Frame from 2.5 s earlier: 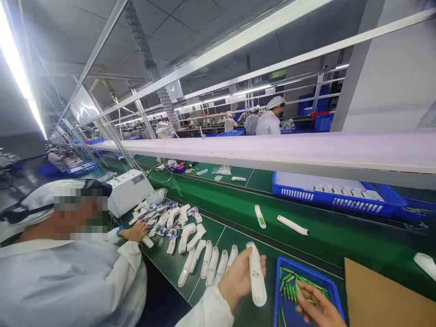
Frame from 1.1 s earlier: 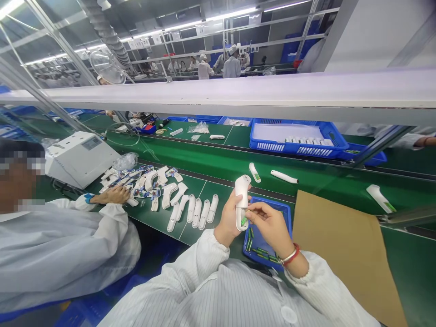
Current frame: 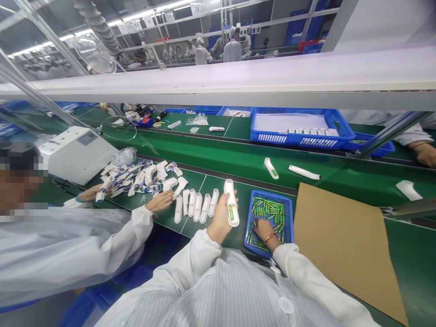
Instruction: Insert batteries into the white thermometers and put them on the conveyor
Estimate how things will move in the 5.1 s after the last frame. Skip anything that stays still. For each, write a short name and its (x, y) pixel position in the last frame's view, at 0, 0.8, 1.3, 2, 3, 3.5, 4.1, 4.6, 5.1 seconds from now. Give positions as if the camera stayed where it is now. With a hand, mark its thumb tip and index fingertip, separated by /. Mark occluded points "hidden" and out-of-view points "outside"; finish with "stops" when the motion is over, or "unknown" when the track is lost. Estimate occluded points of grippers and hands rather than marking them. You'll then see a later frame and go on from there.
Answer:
white thermometer: (232, 203) (232, 202) (241, 210) (232, 152) (311, 162) stops
white thermometer: (213, 203) (213, 203) (213, 203) (213, 203) (223, 192) (242, 202) (248, 200) (246, 197) (241, 197)
green battery: (231, 213) (237, 214) (244, 223) hidden hidden hidden hidden hidden hidden
green battery: (255, 223) (240, 212) (248, 222) hidden hidden hidden hidden hidden hidden
green battery: hidden hidden hidden hidden (264, 213) (265, 211) (247, 221) (246, 212) (239, 210)
left hand: (229, 193)/(235, 191) (232, 196)/(230, 189) (242, 204)/(244, 200) (238, 156)/(232, 155) (226, 196)/(223, 190) (241, 197)/(244, 190) (249, 197)/(250, 187) (245, 191)/(245, 185) (239, 190)/(239, 187)
right hand: (256, 228)/(254, 226) (250, 221)/(236, 212) (245, 212)/(254, 214) (258, 229)/(261, 234) (262, 216)/(261, 210) (267, 213)/(264, 204) (250, 217)/(250, 215) (259, 210)/(251, 204) (254, 234)/(252, 233)

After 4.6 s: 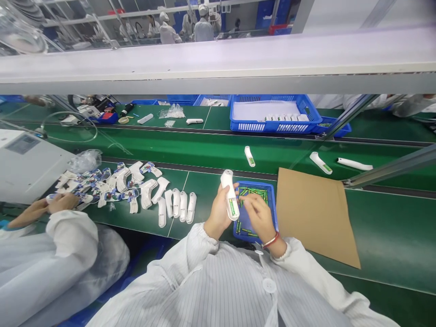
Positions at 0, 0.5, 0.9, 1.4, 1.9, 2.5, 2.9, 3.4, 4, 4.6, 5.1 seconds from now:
white thermometer: (230, 194) (226, 193) (231, 193) (227, 193) (232, 189) (230, 187) (234, 194) (213, 156) (218, 154) stops
white thermometer: (183, 206) (183, 206) (183, 206) (183, 206) (183, 206) (183, 206) (183, 206) (183, 206) (183, 206) (190, 204) (197, 202)
green battery: hidden (240, 223) (252, 202) (232, 207) (235, 209) (235, 206) (239, 208) hidden hidden hidden hidden
green battery: hidden hidden hidden hidden hidden hidden hidden hidden hidden (251, 215) (252, 206)
left hand: (229, 186)/(229, 180) (223, 186)/(223, 182) (228, 186)/(229, 181) (225, 187)/(225, 181) (229, 188)/(231, 184) (226, 185)/(234, 184) (234, 189)/(241, 191) (216, 156)/(215, 158) (194, 189)/(187, 183) (196, 203)/(191, 198) (199, 194)/(196, 192)
right hand: (244, 203)/(236, 198) (242, 224)/(240, 223) (249, 205)/(247, 201) (242, 216)/(231, 211) (235, 220)/(235, 217) (236, 212)/(236, 212) (237, 198)/(245, 204) (246, 216)/(252, 223) (248, 228)/(245, 230) (252, 218)/(248, 215) (253, 205)/(252, 199)

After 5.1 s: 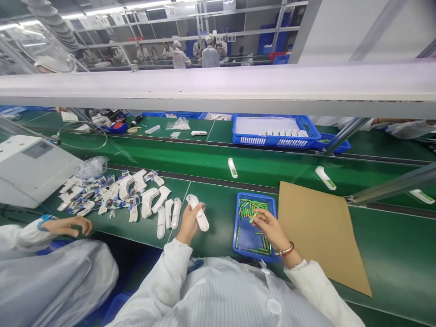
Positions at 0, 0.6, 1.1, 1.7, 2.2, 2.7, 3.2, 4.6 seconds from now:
white thermometer: (198, 213) (238, 217) (235, 212) (233, 218) (226, 211) (230, 218) (227, 215) (229, 163)
green battery: (253, 218) (238, 227) (234, 224) (227, 232) (220, 225) (224, 229) (223, 226) (226, 173)
green battery: hidden hidden hidden hidden hidden hidden (250, 220) (228, 171)
left hand: (200, 204)/(197, 201) (234, 200)/(235, 200) (230, 197)/(230, 195) (230, 203)/(234, 200) (221, 198)/(225, 197) (226, 206)/(229, 205) (222, 204)/(225, 204) (227, 165)/(225, 165)
right hand: (254, 217)/(253, 211) (240, 228)/(236, 221) (250, 216)/(244, 219) (238, 215)/(237, 204) unknown

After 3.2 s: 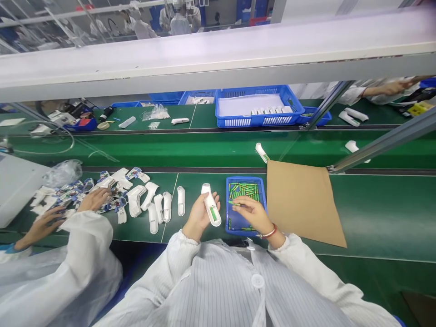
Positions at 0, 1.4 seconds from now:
white thermometer: (211, 204) (210, 154)
green battery: (213, 214) (212, 160)
green battery: (238, 204) (214, 159)
left hand: (209, 193)/(212, 193) (213, 152)/(211, 153)
right hand: (235, 207)/(229, 205) (242, 214)/(242, 215)

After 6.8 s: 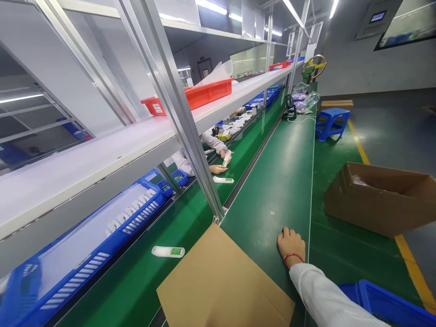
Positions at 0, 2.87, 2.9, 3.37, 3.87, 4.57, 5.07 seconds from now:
green battery: hidden hidden hidden hidden (238, 312) outside hidden
right hand: (284, 234)/(284, 232) (284, 234)/(285, 233) (284, 234)/(285, 233) (287, 238)/(286, 237) (225, 324)/(224, 298) unknown

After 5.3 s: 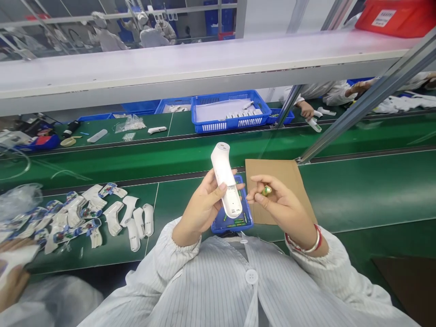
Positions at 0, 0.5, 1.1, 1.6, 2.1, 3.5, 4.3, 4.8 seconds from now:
white thermometer: (226, 180) (229, 179) (230, 180) (230, 180) (228, 177) (215, 174) (218, 175) (224, 178)
green battery: (266, 191) (256, 185) (253, 193) (249, 191) (234, 194) (219, 191) (230, 199) (230, 201)
left hand: (228, 183)/(226, 164) (231, 183)/(231, 167) (232, 186)/(231, 166) (232, 184)/(232, 166) (232, 184)/(231, 166) (215, 175)/(216, 163) (225, 187)/(217, 166) (228, 190)/(225, 168)
right hand: (255, 193)/(252, 179) (260, 188)/(252, 181) (255, 194)/(254, 183) (252, 194)/(253, 179) (235, 198)/(230, 195) unknown

